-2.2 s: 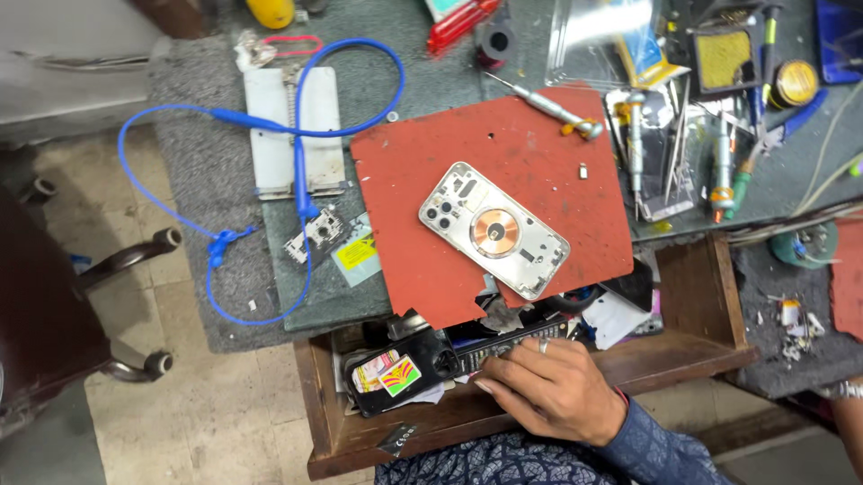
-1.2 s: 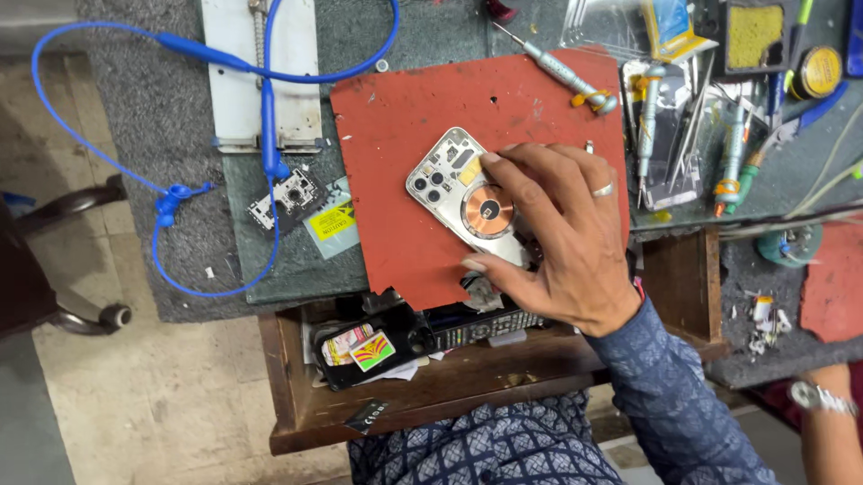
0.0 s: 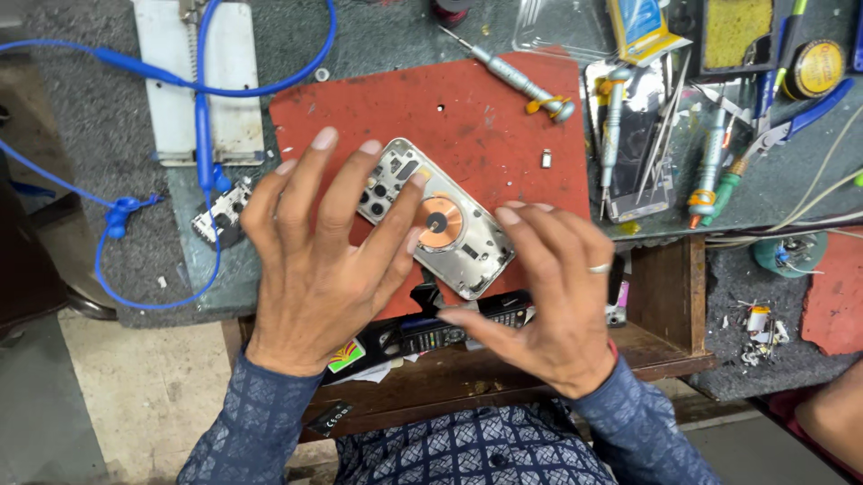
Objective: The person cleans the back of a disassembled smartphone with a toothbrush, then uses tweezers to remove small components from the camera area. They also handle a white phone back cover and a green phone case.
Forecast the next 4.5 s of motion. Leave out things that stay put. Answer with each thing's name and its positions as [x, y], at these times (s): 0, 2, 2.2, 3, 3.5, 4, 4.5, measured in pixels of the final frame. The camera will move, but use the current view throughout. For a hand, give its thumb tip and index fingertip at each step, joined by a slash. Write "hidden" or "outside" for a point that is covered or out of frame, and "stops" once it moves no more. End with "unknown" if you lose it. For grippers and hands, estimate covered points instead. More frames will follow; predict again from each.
tiny black phone component: hidden hidden hidden [541, 304] [527, 321] [515, 329] [512, 319]
right hand: [453, 300]/[512, 214] [555, 274]/[580, 252] [571, 269]/[603, 242] [552, 314]/[561, 287] [535, 332]/[543, 314] [528, 332]/[534, 319] [521, 327]/[532, 315]

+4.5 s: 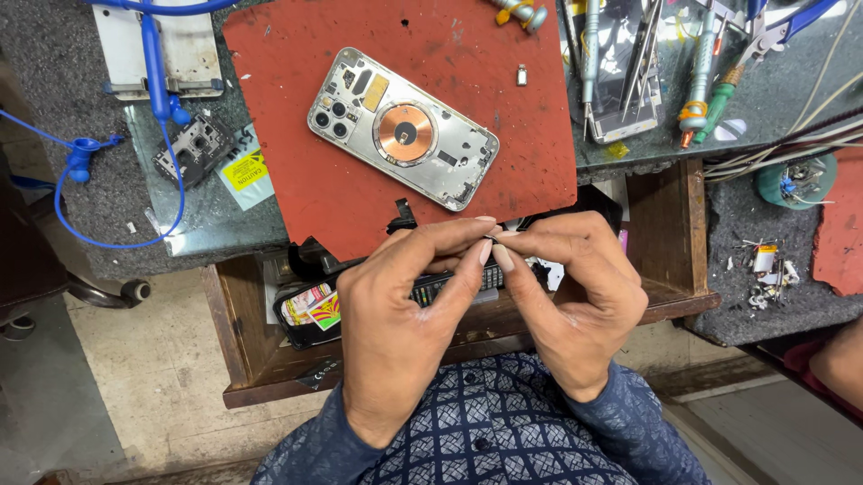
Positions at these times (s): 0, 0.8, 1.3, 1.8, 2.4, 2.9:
tiny black phone component: [491, 240] [493, 240] [482, 272] [485, 278] [488, 286] [486, 291]
left hand: [481, 256]/[479, 222] [480, 252]/[478, 211] [470, 276]/[462, 256] [471, 279]/[467, 268] [455, 292]/[477, 268] [462, 294]/[477, 272]
right hand: [503, 252]/[513, 235] [496, 253]/[511, 237] [486, 286]/[509, 265] [486, 287]/[507, 267] [480, 291]/[502, 278] [480, 300]/[500, 286]

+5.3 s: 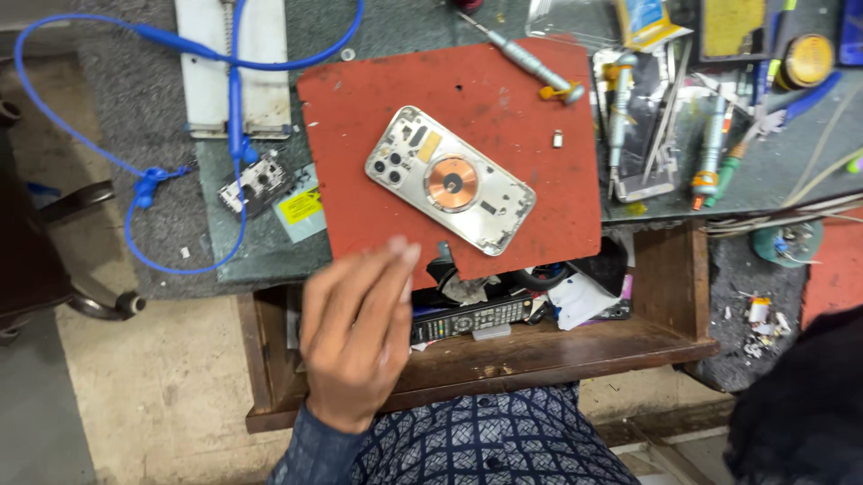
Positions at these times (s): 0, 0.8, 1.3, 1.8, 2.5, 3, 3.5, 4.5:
left hand: [402, 282]/[408, 253] [459, 214]/[436, 145] [445, 206]/[427, 144] [445, 206]/[416, 156] [448, 245]/[422, 209] [462, 274]/[464, 244] [487, 284]/[497, 246] [485, 243]/[440, 132]

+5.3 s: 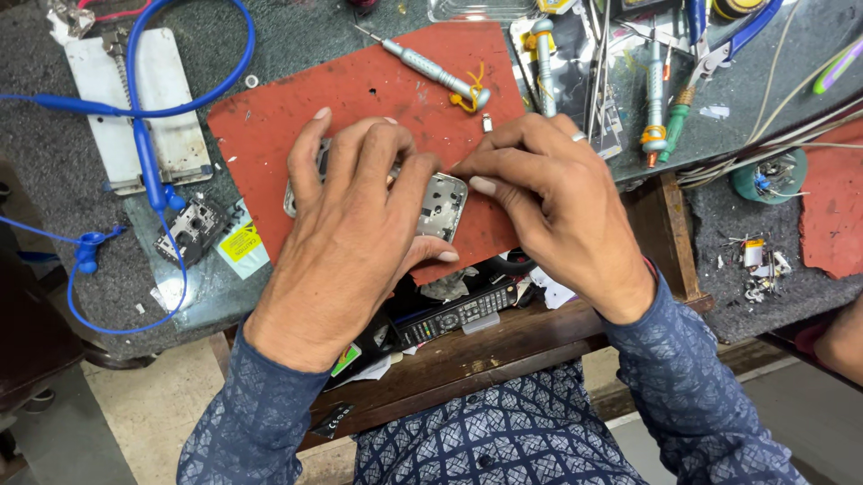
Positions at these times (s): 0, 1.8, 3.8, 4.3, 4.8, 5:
left hand: [449, 257]/[430, 164] [426, 226]/[392, 161] outside unknown
right hand: [484, 182]/[465, 165] [524, 89]/[543, 79] [690, 98]/[790, 26] [607, 188]/[683, 163] [624, 239]/[636, 166] [525, 403]/[497, 305]

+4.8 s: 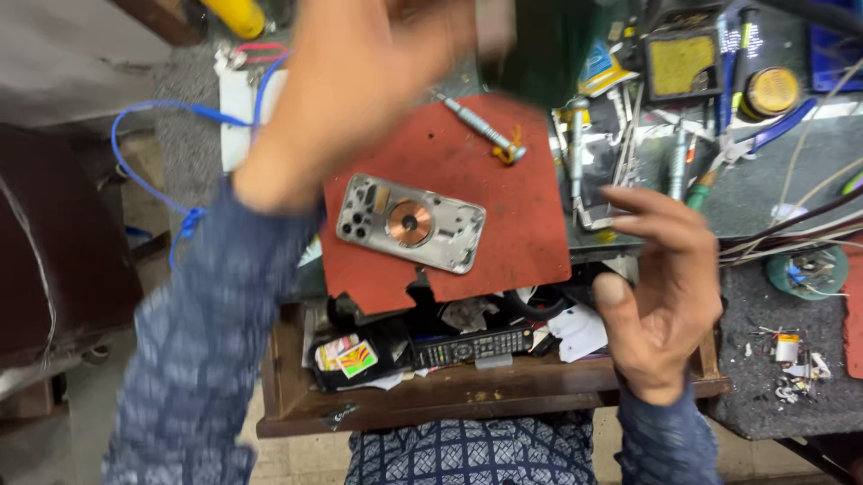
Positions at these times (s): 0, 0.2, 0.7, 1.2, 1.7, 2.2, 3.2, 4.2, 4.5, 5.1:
white phone back cover: hidden [459, 315] [568, 245] [593, 228] [569, 207] [562, 140] [541, 134] [515, 130] stops
right hand: [607, 285]/[631, 229] [500, 415]/[493, 326] [521, 326]/[573, 260] [539, 291]/[605, 247] [526, 271]/[588, 234] [558, 217]/[599, 186] [545, 190]/[577, 155] [479, 250]/[463, 227] [463, 261]/[441, 228] [456, 264]/[436, 228]

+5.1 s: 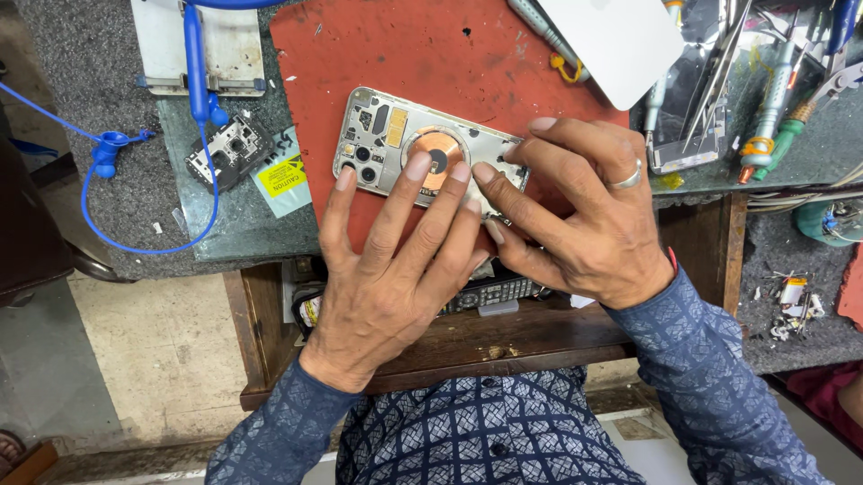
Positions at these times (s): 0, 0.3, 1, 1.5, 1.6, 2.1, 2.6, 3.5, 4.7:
disassembled smartphone with copper coil: [433, 158] [434, 157] [434, 158] [435, 160] [435, 160] [435, 160] [435, 160] [435, 161] [463, 150]
white phone back cover: [610, 30] [610, 30] [610, 30] [605, 20] [594, 25] [422, 168] [418, 163] [419, 167] [475, 164]
left hand: [487, 255]/[472, 202] [483, 258]/[471, 210] [485, 255]/[468, 205] [394, 239]/[366, 194] [359, 233]/[329, 191] [349, 231]/[312, 180] [357, 230]/[326, 178] [380, 184]/[304, 102] [437, 142]/[380, 78]
right hand: [497, 216]/[482, 170] [496, 220]/[485, 190] [494, 218]/[490, 157] [613, 101]/[668, 1] [613, 97]/[665, 2] [460, 238]/[456, 172] [449, 233]/[441, 171] [456, 208]/[470, 122] [542, 178]/[555, 130]

